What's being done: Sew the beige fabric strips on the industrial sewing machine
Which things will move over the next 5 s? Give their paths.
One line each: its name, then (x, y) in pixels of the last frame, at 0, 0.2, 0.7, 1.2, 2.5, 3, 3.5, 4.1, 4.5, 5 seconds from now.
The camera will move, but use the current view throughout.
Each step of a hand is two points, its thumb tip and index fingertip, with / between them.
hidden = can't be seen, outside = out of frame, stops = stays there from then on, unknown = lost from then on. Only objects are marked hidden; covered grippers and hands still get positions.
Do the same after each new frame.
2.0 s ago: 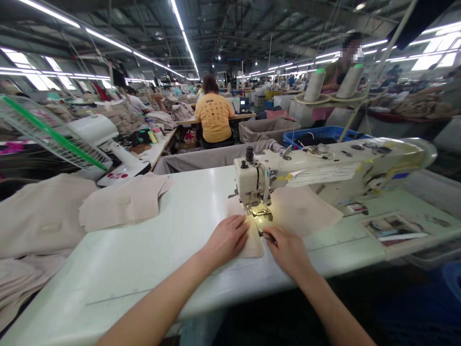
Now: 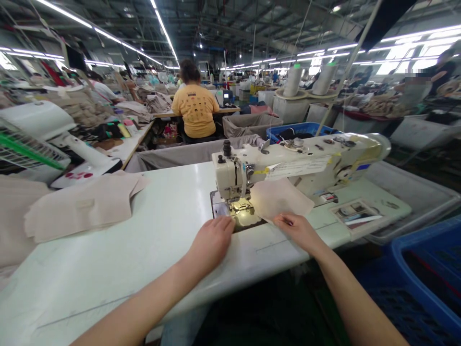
beige fabric piece: (279, 200) (280, 200) (280, 216) (247, 275) (221, 241) (222, 243) (222, 244) (220, 241) stops
small dark thread snips: (287, 221) (287, 219) (287, 263) (282, 223) (257, 234) (258, 238) (257, 237) (258, 234) (256, 234) (253, 235)
left hand: (227, 231)/(236, 224) (256, 233)/(266, 226) (260, 233)/(265, 217) (209, 276)/(226, 266) (191, 244)/(182, 226) (191, 246)/(198, 240) stops
right hand: (276, 221)/(277, 228) (276, 219)/(279, 228) (278, 256)/(272, 258) (281, 223)/(274, 220) (245, 234)/(244, 232) (246, 238)/(246, 236) (244, 237)/(245, 235) (246, 231)/(246, 234) stops

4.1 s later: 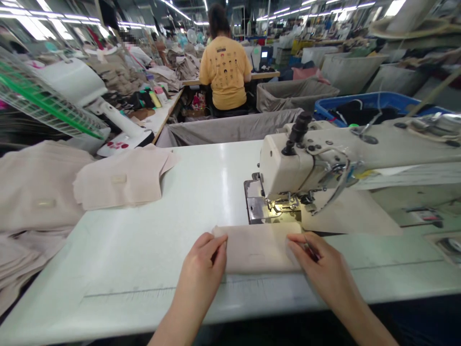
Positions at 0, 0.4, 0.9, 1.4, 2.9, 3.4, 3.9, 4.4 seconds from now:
beige fabric piece: (258, 248) (257, 247) (258, 247) (258, 222) (256, 200) (251, 184) (250, 182) (245, 177)
small dark thread snips: (310, 250) (306, 248) (301, 249) (283, 254) (278, 248) (276, 232) (279, 239) (279, 240)
left hand: (223, 243)/(231, 242) (224, 242)/(231, 241) (223, 244)/(228, 240) (253, 207)/(250, 198) (266, 227)/(269, 227) (265, 221)/(271, 221) (263, 216)/(273, 211) (262, 215)/(269, 205)
right hand: (293, 242)/(289, 243) (292, 242)/(289, 245) (293, 243)/(289, 245) (280, 250)/(277, 244) (280, 246)/(272, 232) (277, 231)/(268, 217) (280, 239)/(271, 223) (281, 238)/(271, 226)

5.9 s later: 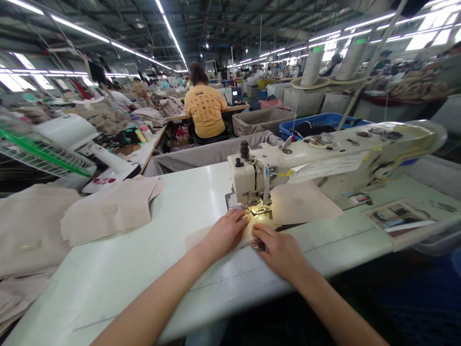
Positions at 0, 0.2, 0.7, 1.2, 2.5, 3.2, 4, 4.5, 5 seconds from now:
beige fabric piece: (218, 238) (218, 238) (215, 226) (212, 215) (227, 237) (215, 239) (216, 233) (218, 232) (217, 218)
small dark thread snips: (259, 245) (259, 246) (256, 236) (257, 241) (278, 238) (265, 259) (262, 244) (264, 246) (258, 236)
left hand: (244, 226)/(252, 220) (248, 234)/(254, 231) (249, 233)/(251, 233) (245, 219)/(249, 216) (207, 227)/(201, 227) (250, 243)/(253, 230) (252, 231)/(252, 220) (252, 237)/(254, 225) (250, 235)/(252, 234)
right hand: (255, 243)/(251, 236) (257, 245)/(252, 236) (257, 236)/(249, 226) (256, 239)/(250, 229) (272, 237)/(260, 230) (275, 258)/(252, 248) (271, 244)/(254, 238) (272, 246)/(253, 237) (265, 234)/(250, 228)

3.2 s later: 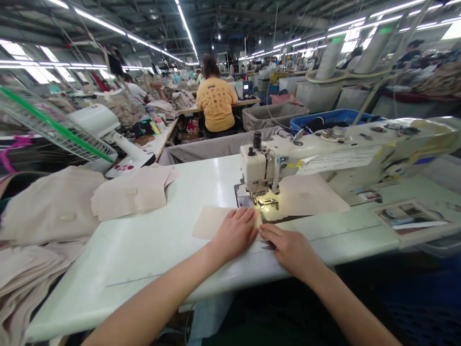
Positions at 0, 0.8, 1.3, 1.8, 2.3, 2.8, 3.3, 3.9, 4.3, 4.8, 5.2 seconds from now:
beige fabric piece: (223, 223) (226, 217) (227, 216) (228, 203) (225, 195) (225, 196) (263, 248) (258, 232) (254, 219) stops
small dark thread snips: (269, 244) (267, 231) (269, 233) (264, 223) (266, 226) (266, 227) (272, 234) (266, 230) (265, 218) (277, 225) (277, 226)
left hand: (256, 229)/(259, 218) (258, 219)/(258, 209) (258, 224)/(260, 213) (257, 222)/(258, 221) (252, 211)/(257, 207) (250, 211)/(256, 205) (257, 235)/(261, 228) (253, 225)/(259, 218) (250, 213)/(256, 205) stops
right hand: (279, 244)/(258, 234) (276, 232)/(259, 225) (276, 233)/(259, 225) (270, 222)/(256, 216) (272, 225)/(257, 216) (273, 228)/(257, 217) (272, 234)/(260, 224) (269, 230)/(260, 226) (267, 219)/(260, 215) (280, 229)/(272, 223) (280, 228)/(272, 223)

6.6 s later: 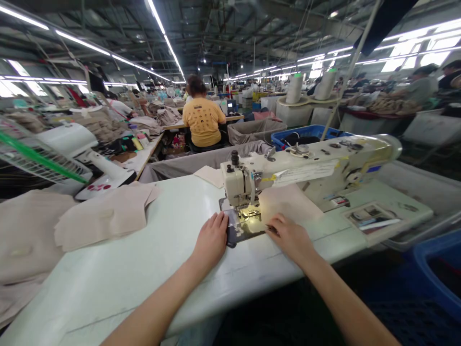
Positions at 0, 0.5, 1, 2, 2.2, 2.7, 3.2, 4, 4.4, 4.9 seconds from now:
beige fabric piece: (290, 205) (285, 232) (248, 250) (239, 245) (240, 246) (242, 250) (242, 250) (238, 249) stops
small dark thread snips: (272, 229) (272, 251) (289, 262) (275, 238) (276, 241) (274, 243) (275, 243) (275, 239) stops
left hand: (220, 229)/(227, 216) (242, 245)/(259, 231) (218, 264)/(229, 261) (211, 252)/(204, 232) (208, 251)/(204, 232) (206, 252)/(214, 248) (206, 251)/(214, 248) (206, 245)/(213, 247) stops
right hand: (271, 229)/(269, 228) (267, 253)/(265, 256) (283, 310)/(263, 257) (259, 238)/(260, 232) (261, 240)/(262, 239) (260, 242)/(260, 241) (260, 243)/(261, 242) (262, 235)/(262, 238) (263, 237)/(262, 242) (262, 235)/(262, 242)

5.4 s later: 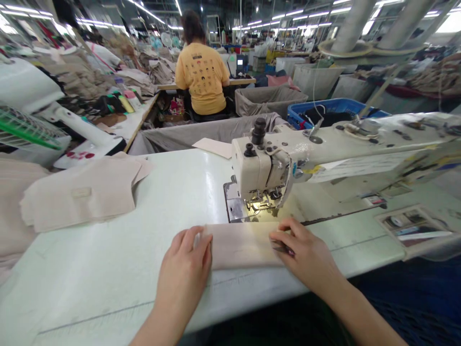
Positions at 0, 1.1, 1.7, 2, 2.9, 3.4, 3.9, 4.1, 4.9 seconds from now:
beige fabric piece: (243, 245) (238, 214) (237, 213) (236, 213) (228, 183) (225, 184) (211, 236) (212, 235) (209, 203)
small dark thread snips: (282, 247) (256, 247) (256, 246) (256, 241) (255, 230) (257, 236) (265, 252) (264, 254) (257, 228)
left hand: (206, 244)/(212, 239) (237, 196)/(242, 188) (238, 197)/(240, 189) (237, 194)/(241, 187) (245, 216)/(249, 216) (242, 218)/(250, 210) (252, 261)/(258, 245) (252, 261)/(258, 244) (245, 219)/(249, 211)
right hand: (283, 244)/(273, 242) (256, 244)/(252, 238) (258, 242)/(253, 239) (255, 236)/(253, 237) (257, 229)/(248, 219) (261, 237)/(251, 224) (268, 251)/(255, 240) (268, 253)/(256, 242) (257, 229)/(251, 220)

